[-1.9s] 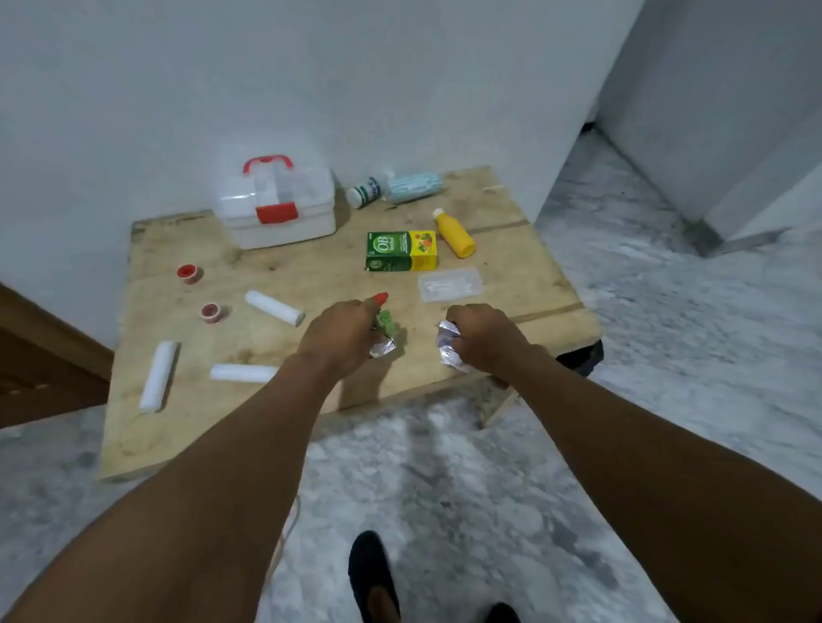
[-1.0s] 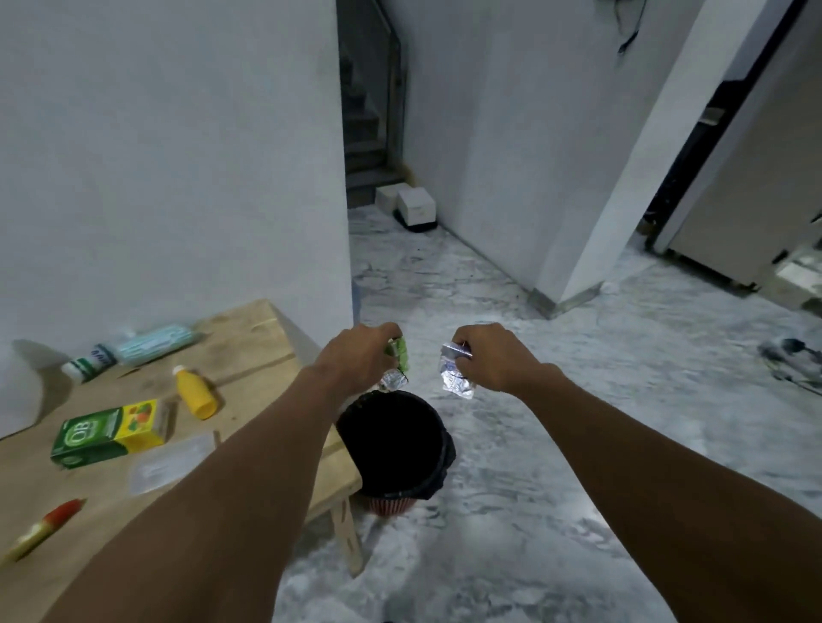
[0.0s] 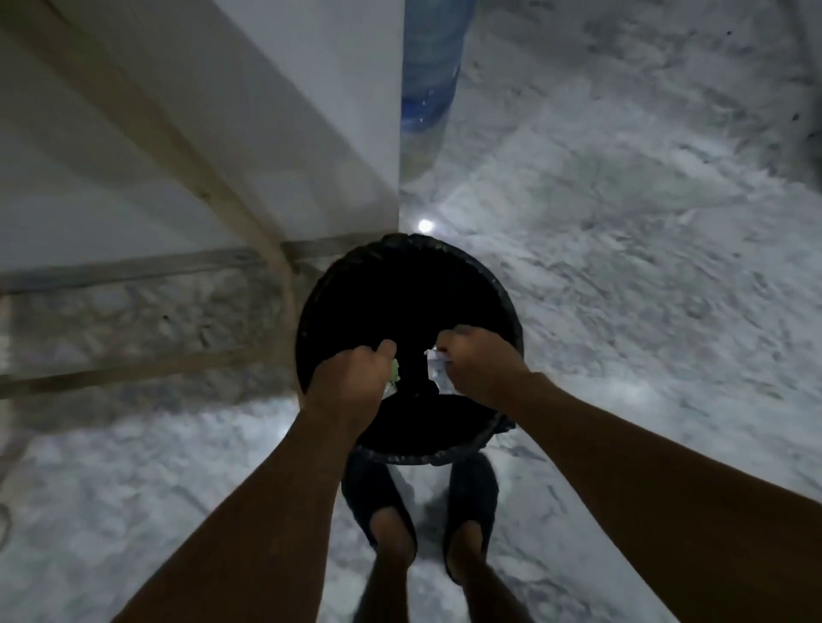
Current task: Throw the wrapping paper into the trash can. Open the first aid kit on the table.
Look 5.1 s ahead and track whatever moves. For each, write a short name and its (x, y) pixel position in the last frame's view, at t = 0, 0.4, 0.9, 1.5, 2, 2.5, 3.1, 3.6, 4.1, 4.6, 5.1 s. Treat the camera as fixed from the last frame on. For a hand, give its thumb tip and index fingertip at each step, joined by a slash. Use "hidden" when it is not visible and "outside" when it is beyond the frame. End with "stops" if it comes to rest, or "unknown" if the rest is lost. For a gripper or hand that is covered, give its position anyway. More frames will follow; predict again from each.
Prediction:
silver foil wrapper: (438, 369) (424, 386) (424, 386) (424, 386) hidden hidden hidden hidden hidden hidden hidden
left hand: (366, 370)/(384, 337) (379, 412)/(381, 367) unknown
right hand: (446, 362)/(449, 357) (453, 378)/(449, 352) unknown

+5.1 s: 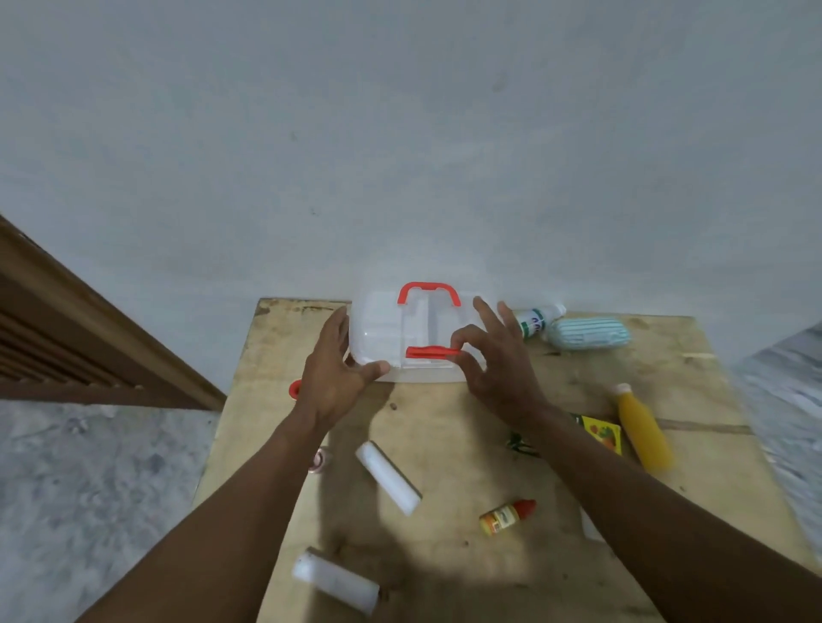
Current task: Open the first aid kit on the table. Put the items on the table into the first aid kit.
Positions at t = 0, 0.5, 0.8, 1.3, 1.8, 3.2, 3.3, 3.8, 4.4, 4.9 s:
white first aid kit with clear lid and red latch: (424, 333) (425, 345) (433, 352) (433, 356) (432, 359) (431, 367) stops
green and yellow medicine box: (586, 435) (586, 435) (586, 435) (586, 435) (586, 435) (569, 421) (581, 409) (539, 359) (453, 363) (442, 361)
left hand: (387, 371)/(353, 316) (386, 378)/(363, 324) (382, 395)/(354, 329) (381, 401)/(356, 333) (404, 410)/(380, 341) (421, 414)/(384, 344) (422, 417)/(386, 345) (414, 419)/(370, 343) (415, 411)/(369, 339) (416, 407)/(371, 343)
right hand: (454, 352)/(456, 347) (457, 320)/(464, 315) (479, 240)/(478, 233) (489, 227)/(473, 220) (481, 246)/(474, 219) (597, 450)/(603, 407) (609, 437)/(616, 392) (563, 399)/(586, 344) (464, 383)/(475, 339) (416, 384)/(440, 341)

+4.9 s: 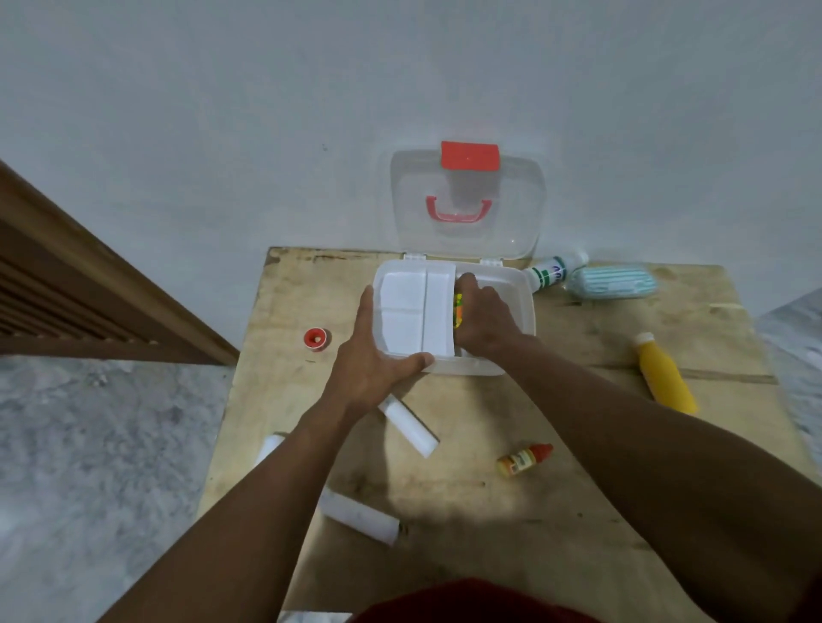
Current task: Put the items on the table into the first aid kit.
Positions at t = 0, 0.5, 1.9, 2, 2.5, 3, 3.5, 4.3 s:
pack of light blue face masks: (611, 281) (611, 281) (595, 284) (591, 283) (597, 287) (547, 297) (491, 336) hidden
left hand: (435, 354)/(388, 290) (434, 354)/(388, 289) (450, 353)/(418, 286) (452, 352)/(418, 286) (444, 357)/(407, 289) (433, 363)/(395, 293) (431, 360)/(389, 291) (433, 358)/(385, 288)
right hand: (433, 334)/(457, 291) (446, 330)/(477, 278) (615, 301)/(615, 266) (615, 299)/(613, 267) (610, 306)/(617, 274) (543, 329)/(566, 291) (527, 322)/(515, 298) (453, 348)/(465, 344)

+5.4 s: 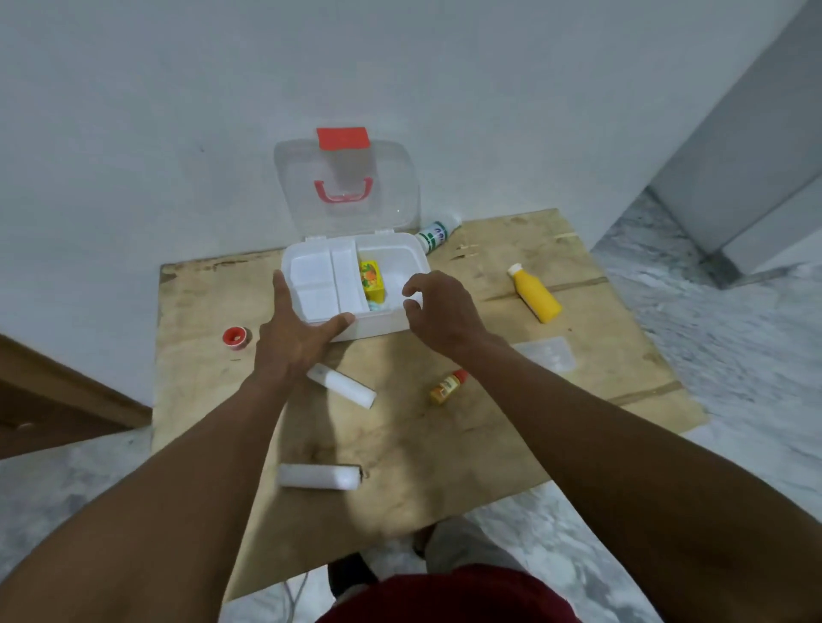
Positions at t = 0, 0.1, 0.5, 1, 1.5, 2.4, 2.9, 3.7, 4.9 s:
clear plastic case of cotton swabs: (547, 356) (547, 356) (523, 363) (528, 355) (485, 263) (383, 263) (377, 267) (372, 269) (365, 270)
left hand: (353, 314)/(282, 270) (357, 317)/(283, 270) (361, 315)/(288, 272) (361, 316)/(306, 277) (373, 318)/(313, 276) (361, 311)/(296, 273) (361, 310)/(298, 274) (357, 312)/(291, 276) (353, 314)/(287, 274)
right hand: (413, 302)/(407, 292) (433, 311)/(427, 300) (528, 378)/(528, 344) (556, 374)/(556, 345) (509, 292)/(514, 254) (404, 275)/(403, 248) (386, 280)/(393, 255) (369, 282)/(381, 253) (404, 268)/(405, 254)

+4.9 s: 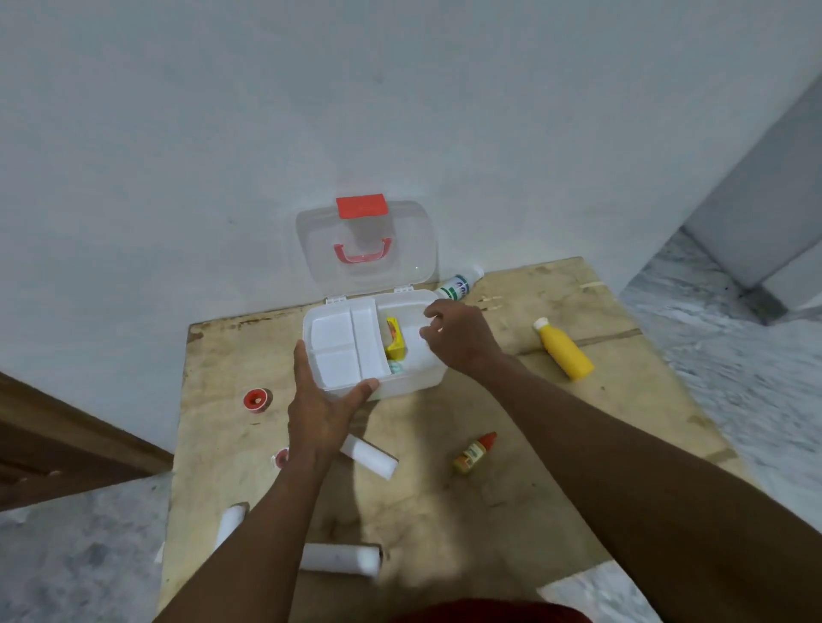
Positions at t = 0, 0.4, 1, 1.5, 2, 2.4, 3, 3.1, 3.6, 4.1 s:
yellow bottle with white cap: hidden hidden (571, 372) (514, 328) (435, 310) (432, 318) (428, 316) (426, 316) (422, 326) (423, 325)
left hand: (375, 379)/(311, 338) (382, 383)/(325, 338) (393, 380)/(345, 331) (386, 383)/(330, 338) (379, 385)/(311, 340) (378, 380)/(306, 339) (379, 380)/(313, 342) stops
right hand: (428, 331)/(429, 314) (535, 337)/(533, 324) (555, 337)/(544, 325) (501, 315)/(512, 291) (422, 303)/(441, 270) (418, 320)/(431, 289) (420, 321)/(432, 291) (418, 323)/(427, 293) (422, 334)/(428, 302) (425, 329)/(429, 299)

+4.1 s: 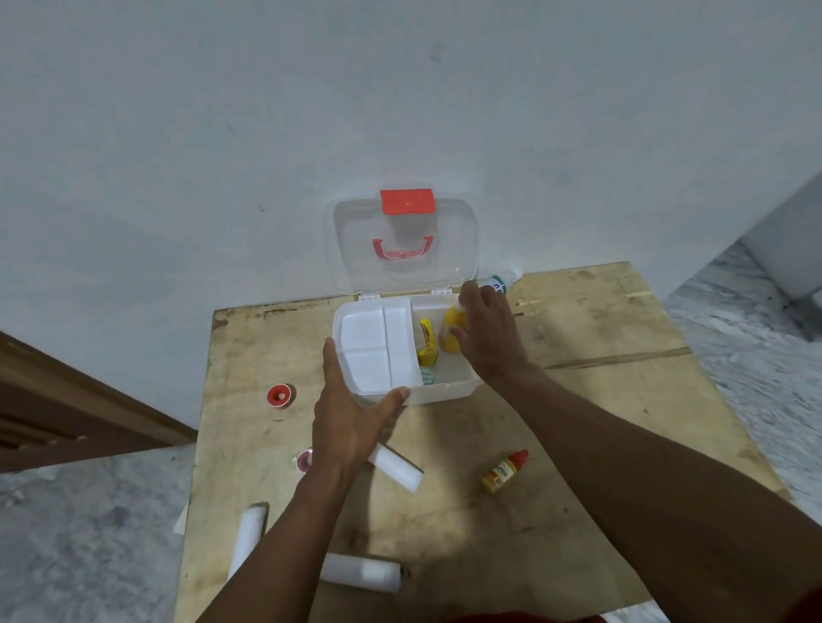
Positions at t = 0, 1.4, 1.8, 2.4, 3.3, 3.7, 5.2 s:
white bottle with green label: (498, 281) (481, 297) (487, 304) (553, 279) (468, 327) (466, 336) (470, 347)
left hand: (410, 390)/(339, 337) (420, 387)/(348, 332) (418, 384)/(354, 330) (419, 392)/(352, 337) (413, 386)/(336, 333) (414, 385)/(339, 331) (412, 390)/(344, 334)
right hand: (455, 333)/(462, 302) (500, 277)/(525, 276) (492, 275)/(520, 273) (544, 263)/(586, 243) (451, 346)/(473, 310) (459, 349)/(471, 318) (500, 465)/(508, 438)

